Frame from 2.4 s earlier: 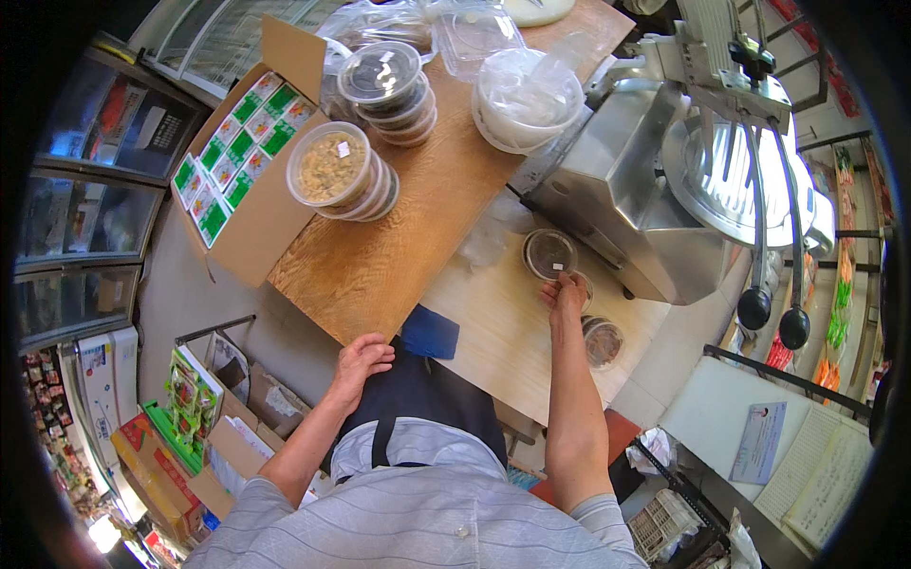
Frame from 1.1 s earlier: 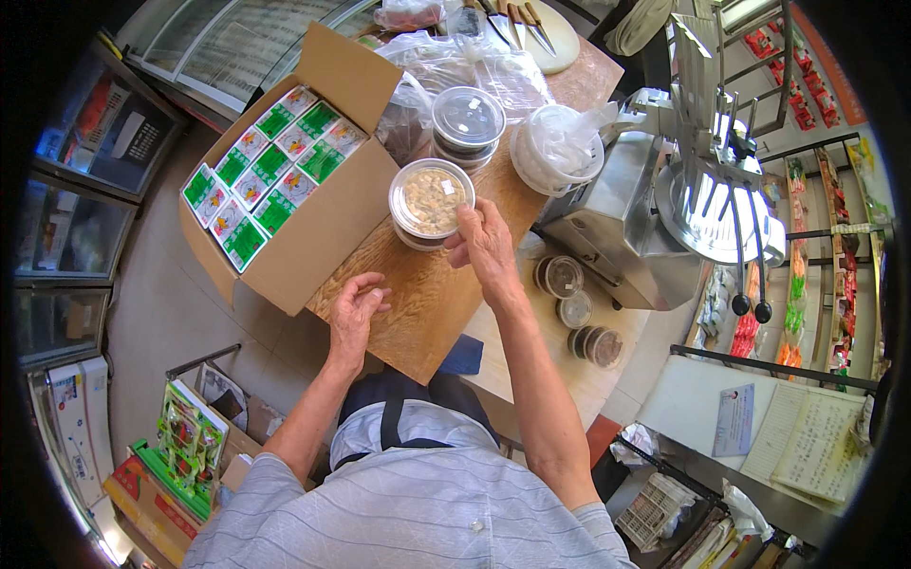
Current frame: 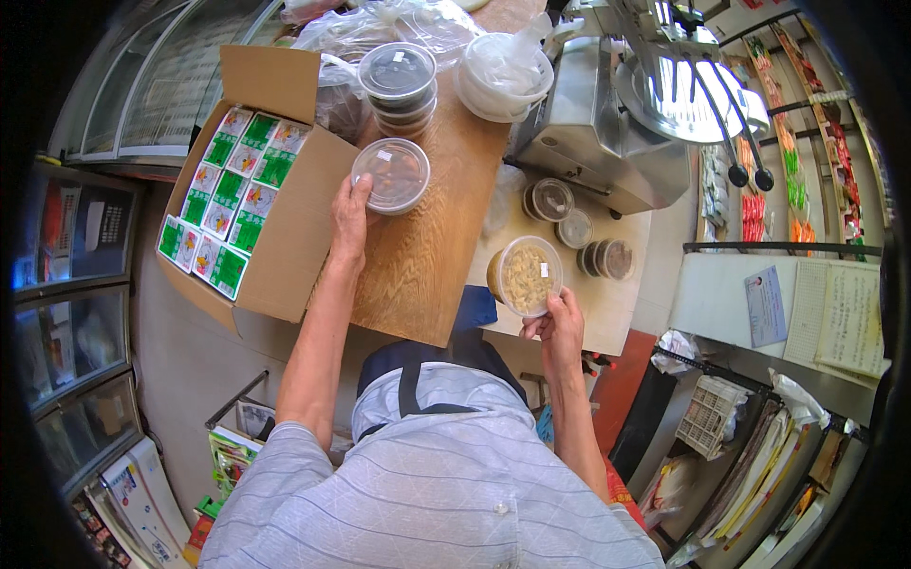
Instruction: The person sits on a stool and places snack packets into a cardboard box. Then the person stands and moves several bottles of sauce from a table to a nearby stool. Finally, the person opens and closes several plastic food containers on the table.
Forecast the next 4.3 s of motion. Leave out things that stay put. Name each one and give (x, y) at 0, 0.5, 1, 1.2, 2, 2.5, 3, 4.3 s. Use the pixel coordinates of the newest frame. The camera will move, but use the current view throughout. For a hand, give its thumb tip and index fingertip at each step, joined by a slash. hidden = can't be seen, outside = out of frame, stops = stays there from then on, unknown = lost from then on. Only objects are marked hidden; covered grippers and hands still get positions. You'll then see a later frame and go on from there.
clear tub of yellow food: (525, 276) (521, 285) (524, 286) (520, 281) (467, 215) (453, 198) (465, 217) (611, 330)
stack of clear tubs with reddish-brown food: (390, 178) (382, 181) (384, 178) (386, 177) (386, 178) (385, 180) (397, 203) (582, 299)
left hand: (367, 174)/(369, 171) (354, 182)/(362, 174) (359, 178)/(363, 172) (363, 176)/(362, 172) (340, 155)/(374, 157) (356, 172)/(375, 171) (365, 196)/(381, 189) (572, 282)/(571, 284)
right hand: (556, 292)/(541, 289) (550, 302)/(536, 295) (552, 303)/(538, 294) (547, 297)/(534, 289) (492, 233)/(481, 230) (475, 215)/(467, 216) (486, 236)/(476, 236) (610, 346)/(603, 342)

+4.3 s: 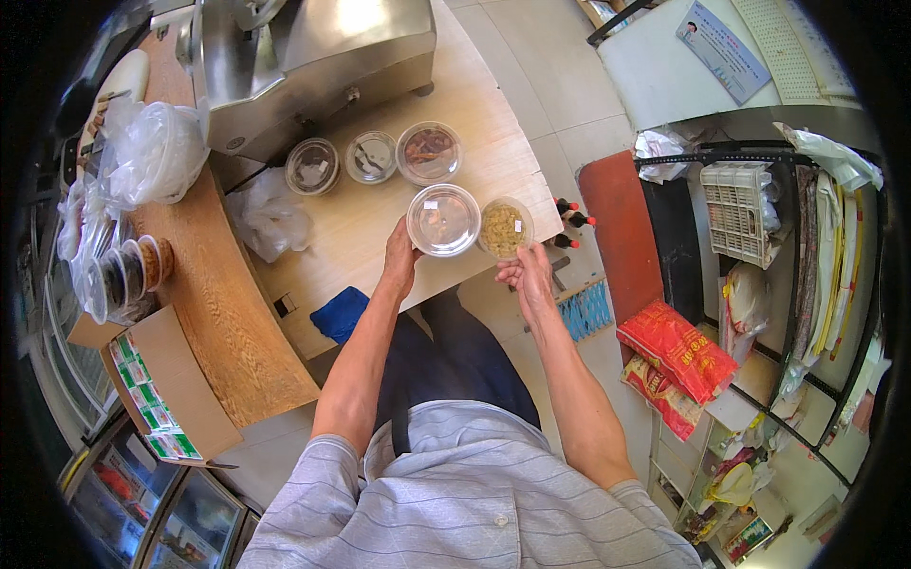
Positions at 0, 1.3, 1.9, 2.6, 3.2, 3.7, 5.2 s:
clear tub of yellow food: (505, 229) (470, 240) stops
clear tub of dark food: (97, 289) (97, 289) (97, 289) (108, 275) (108, 288) (110, 290) (289, 343)
left hand: (414, 216)/(426, 212) (369, 283)/(372, 278) (256, 325)/(259, 311) (103, 286)/(119, 272) (111, 304)/(116, 286) (112, 304)/(119, 287) (147, 300)/(153, 289)
right hand: (524, 244)/(516, 243) (500, 246)/(493, 235) (524, 247)/(520, 243) (502, 320)/(502, 311) (436, 319)/(436, 307) (330, 320)/(332, 306) (305, 350)/(306, 331)

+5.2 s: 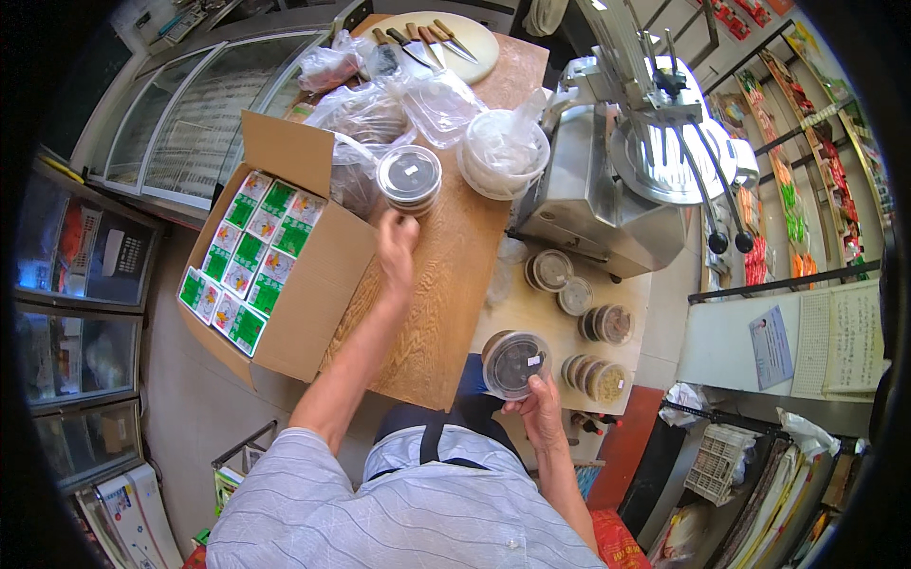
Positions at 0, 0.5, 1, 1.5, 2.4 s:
clear tub of dark food: (515, 364) (518, 393) (521, 395) (537, 388) (538, 379)
short stack of clear tubs with dark food on top: (408, 178) (404, 180) (392, 187) (508, 325) (544, 337)
left hand: (414, 219)/(398, 210) (385, 181)/(381, 174) (366, 194)/(381, 185) (484, 312)/(495, 308) (534, 331)/(529, 325)
right hand: (534, 377)/(524, 366) (535, 407)/(527, 395) (538, 407)/(529, 397) (549, 400)/(541, 399) (540, 393)/(534, 391)

